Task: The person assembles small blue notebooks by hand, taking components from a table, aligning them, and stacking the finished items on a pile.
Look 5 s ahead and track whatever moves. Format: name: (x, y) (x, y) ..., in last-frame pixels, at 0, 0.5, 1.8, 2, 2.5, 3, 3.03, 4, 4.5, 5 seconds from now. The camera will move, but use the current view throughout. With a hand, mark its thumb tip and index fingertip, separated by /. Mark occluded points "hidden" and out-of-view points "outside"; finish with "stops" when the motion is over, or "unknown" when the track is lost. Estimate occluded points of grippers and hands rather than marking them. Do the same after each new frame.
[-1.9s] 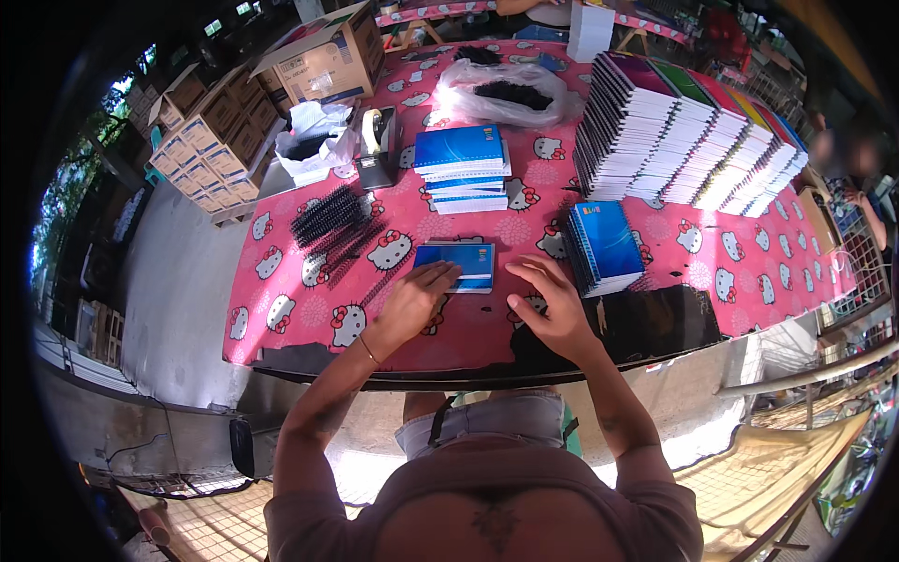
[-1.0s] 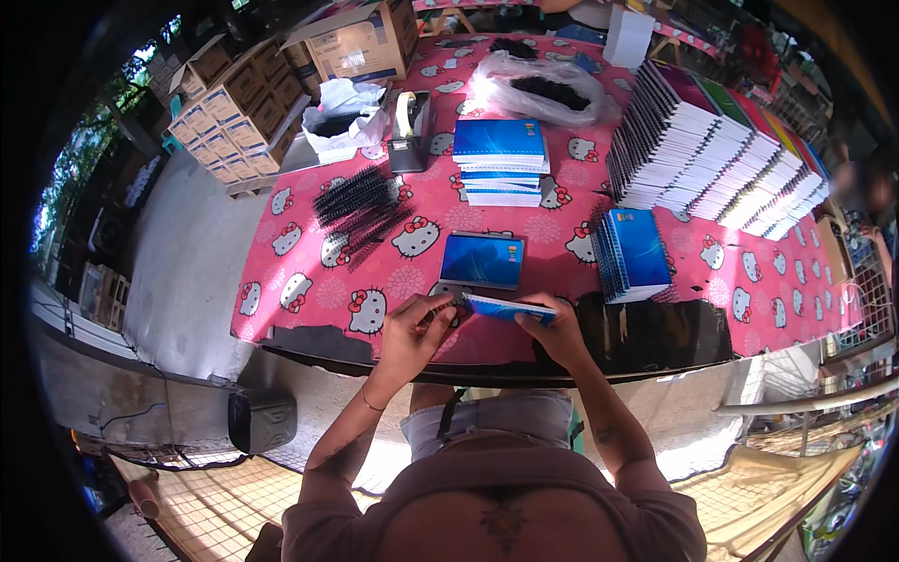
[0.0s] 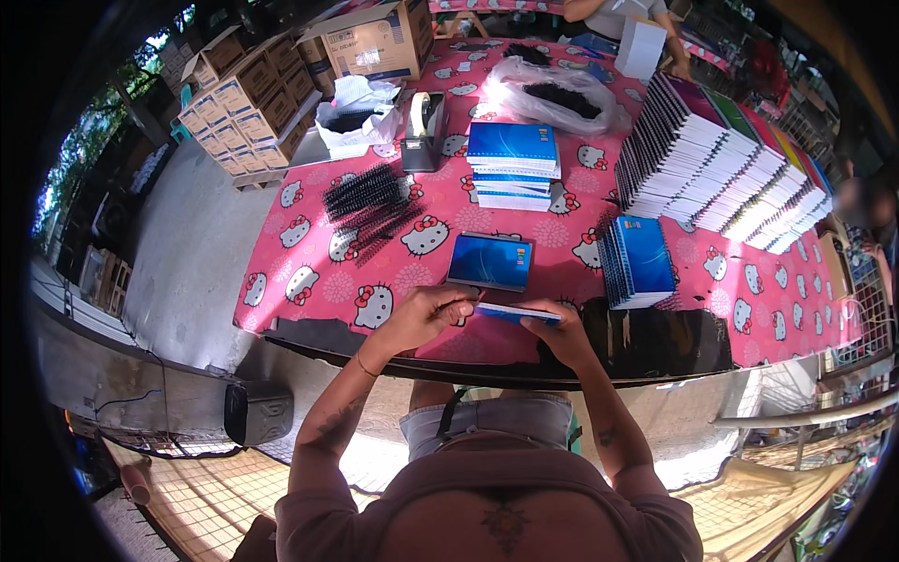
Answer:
small blue notebook: (517, 313) (509, 317) (501, 319) (517, 322) (523, 324) (511, 324) (512, 323) (659, 227) (647, 254) (647, 254)
black spiral coil: (458, 301) (469, 296) (486, 307) hidden hidden hidden hidden hidden hidden hidden
left hand: (468, 320)/(474, 300) (475, 314)/(470, 295) (514, 381)/(511, 328) (520, 357)/(512, 302) (517, 328)/(520, 300) (528, 331)/(530, 315) (529, 331)/(529, 315) (630, 258)/(645, 249) (586, 274)/(597, 264) (479, 290)/(489, 271)
right hand: (524, 322)/(520, 310) (519, 326)/(516, 312) (511, 330)/(505, 312) (512, 334)/(508, 313) (508, 334)/(508, 317) (544, 328)/(540, 316) (544, 327)/(540, 317) (638, 299)/(672, 258) (656, 303)/(693, 268) (554, 312)/(557, 289)

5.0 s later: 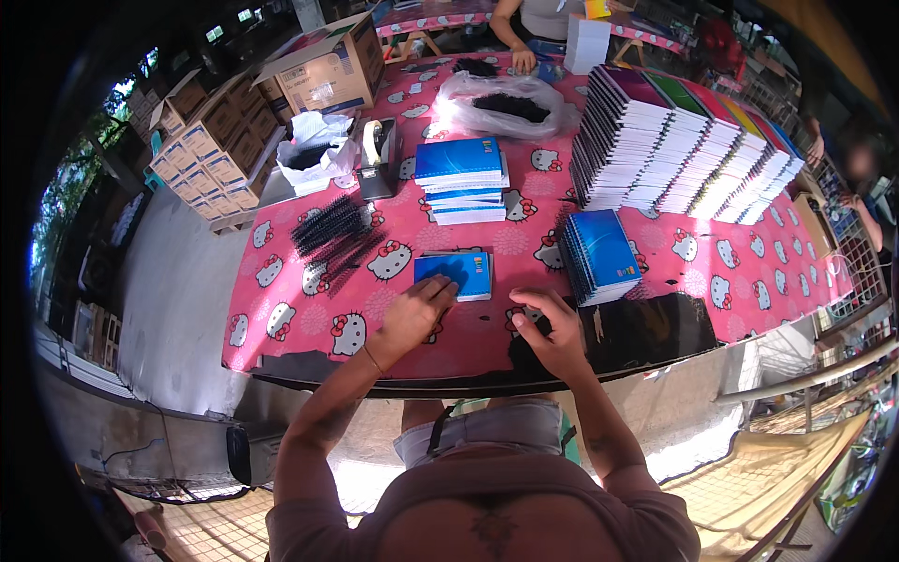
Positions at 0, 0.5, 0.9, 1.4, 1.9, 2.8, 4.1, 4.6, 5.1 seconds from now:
small blue notebook: (454, 273) (483, 315) (486, 327) (479, 324) (478, 324) (477, 326) (467, 336) (481, 338) (472, 336)
black spiral coil: hidden hidden (356, 265) (385, 283) (413, 323) (419, 318) (427, 322) (433, 327) hidden
left hand: (446, 305)/(453, 286) (463, 318)/(473, 300) (384, 251)/(376, 240) (396, 290)/(394, 272) (423, 322)/(423, 319) (431, 320)/(438, 314) (433, 334)/(429, 305) (447, 339)/(443, 322) (442, 336)/(433, 325)
right hand: (517, 317)/(516, 295) (499, 321)/(502, 294) (500, 337)/(504, 320) (494, 334)/(485, 316) (492, 333)/(485, 315) (490, 335)/(484, 321) (484, 340)/(478, 323) (496, 346)/(495, 315) (476, 420)/(468, 417)

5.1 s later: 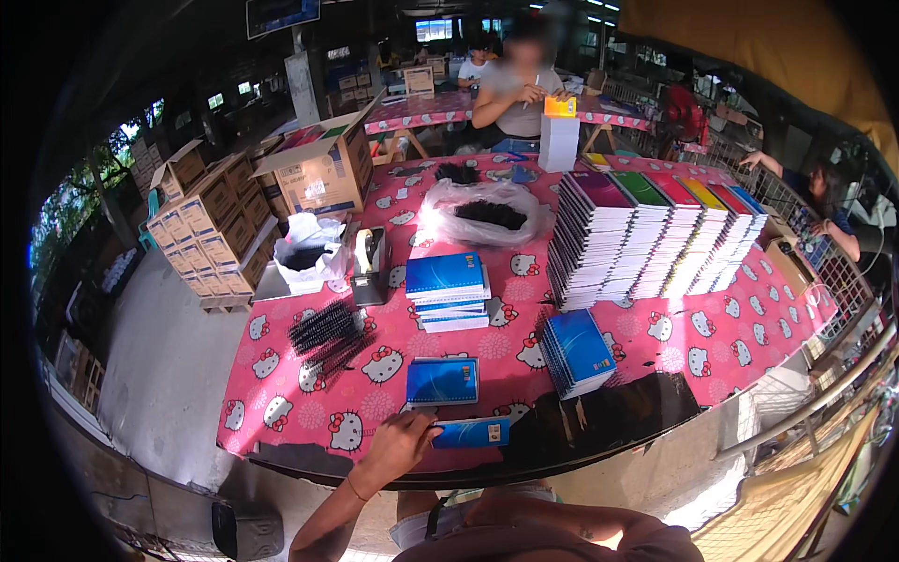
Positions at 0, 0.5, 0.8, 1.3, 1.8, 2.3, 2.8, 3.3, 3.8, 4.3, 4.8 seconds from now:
small blue notebook: (468, 433) (470, 431) (471, 433) (471, 437) (466, 433) (475, 437) (480, 435) (474, 435) (483, 436) (484, 429) (484, 421)
black spiral coil: hidden hidden hidden (439, 419) (425, 427) (394, 425) (389, 400) (428, 423) (410, 398) hidden hidden
left hand: (440, 433)/(431, 423) (436, 432)/(430, 420) (436, 435)/(433, 419) (439, 434)/(434, 418) (438, 437)/(433, 419) (466, 457)/(427, 421) (475, 445)/(433, 397) (446, 440)/(440, 417) (478, 462)/(448, 414) (489, 464)/(463, 409) (497, 446)/(476, 397)
right hand: (473, 508)/(465, 506) (472, 494)/(461, 490) (468, 512)/(455, 507) (476, 434)/(475, 402) (473, 440)/(470, 407) (473, 440)/(471, 424) (474, 438)/(471, 421) (474, 446)/(470, 427) (479, 438)/(478, 424) (478, 437)/(471, 415) (476, 435)/(468, 415)

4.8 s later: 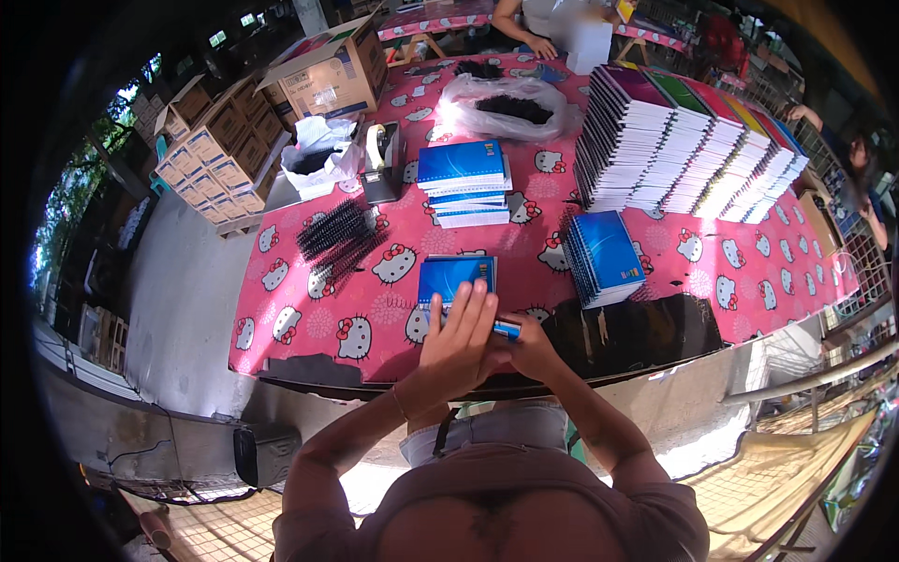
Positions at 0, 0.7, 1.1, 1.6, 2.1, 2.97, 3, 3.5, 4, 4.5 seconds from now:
small blue notebook: (494, 327) (495, 335) (494, 339) (512, 295) (607, 246) stops
small blue notebook: (457, 278) (457, 278) (457, 278) (457, 278) (459, 279) (487, 324) (497, 321) (489, 324) stops
black spiral coil: hidden hidden hidden hidden hidden hidden hidden (357, 254) (421, 325) (425, 316)
left hand: (508, 356)/(486, 299) (499, 338)/(497, 325) (497, 339)/(493, 326) (506, 316)/(507, 286) (466, 298)/(462, 280) (471, 323)/(457, 291) (470, 321)/(453, 289) (374, 259)/(367, 246) (428, 326)/(427, 319) (436, 316)/(431, 306)
right hand: (486, 343)/(478, 319) (517, 336)/(512, 320) (517, 338)/(517, 330) (519, 324)/(542, 276) (629, 237)/(635, 219) (501, 328)/(508, 310) (502, 328)/(508, 313) (497, 332)/(495, 316) stops

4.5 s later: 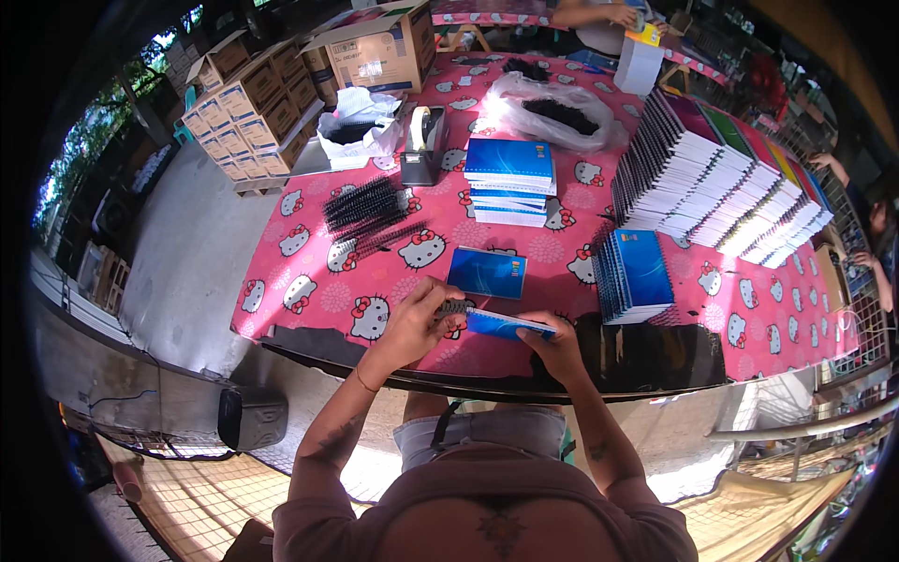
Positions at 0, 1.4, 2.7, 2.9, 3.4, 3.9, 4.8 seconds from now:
small blue notebook: (510, 326) (513, 340) (515, 328) (495, 316) (520, 331) (516, 334) (639, 267)
black spiral coil: (452, 306) hidden hidden (489, 299) (505, 312) (521, 324) hidden
left hand: (463, 308)/(459, 297) (515, 324)/(493, 263) (527, 341)/(503, 278) (531, 379)/(520, 316) (515, 333)/(518, 319) (518, 334)/(518, 318) (611, 281)/(628, 280)
right hand: (519, 334)/(520, 321) (507, 342)/(509, 326) (507, 338)/(505, 319) (511, 336)/(509, 315) (509, 334)/(510, 312) (543, 332)/(543, 330) (636, 310)/(665, 270)

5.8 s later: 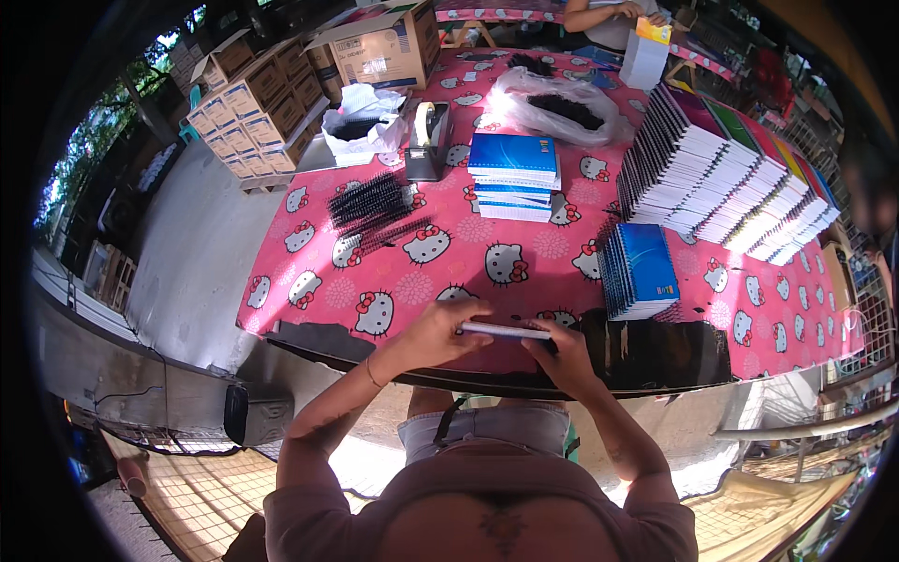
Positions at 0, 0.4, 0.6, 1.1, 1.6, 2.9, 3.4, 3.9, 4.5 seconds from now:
small blue notebook: (504, 330) (513, 322) (517, 321) (519, 317) (515, 316) (517, 323) (536, 319) (528, 317) (522, 327)
black spiral coil: (393, 235) (393, 235) (393, 235) (383, 233) (452, 301) (474, 296) (466, 267) (482, 283) hidden
left hand: (482, 349)/(492, 315) (486, 326)/(494, 301) (489, 328)/(498, 301) (403, 231)/(402, 222) (457, 305)/(461, 295) (489, 319)/(483, 274) (516, 354)/(495, 298) (524, 379)/(515, 321) (523, 349)/(521, 300)
right hand: (522, 358)/(523, 320) (510, 332)/(523, 304) (513, 330)/(522, 311) (524, 323)/(527, 310) (521, 325)/(521, 309) (522, 330)/(523, 315) (534, 316)/(535, 304) (531, 321)/(530, 306) (516, 337)/(513, 313)

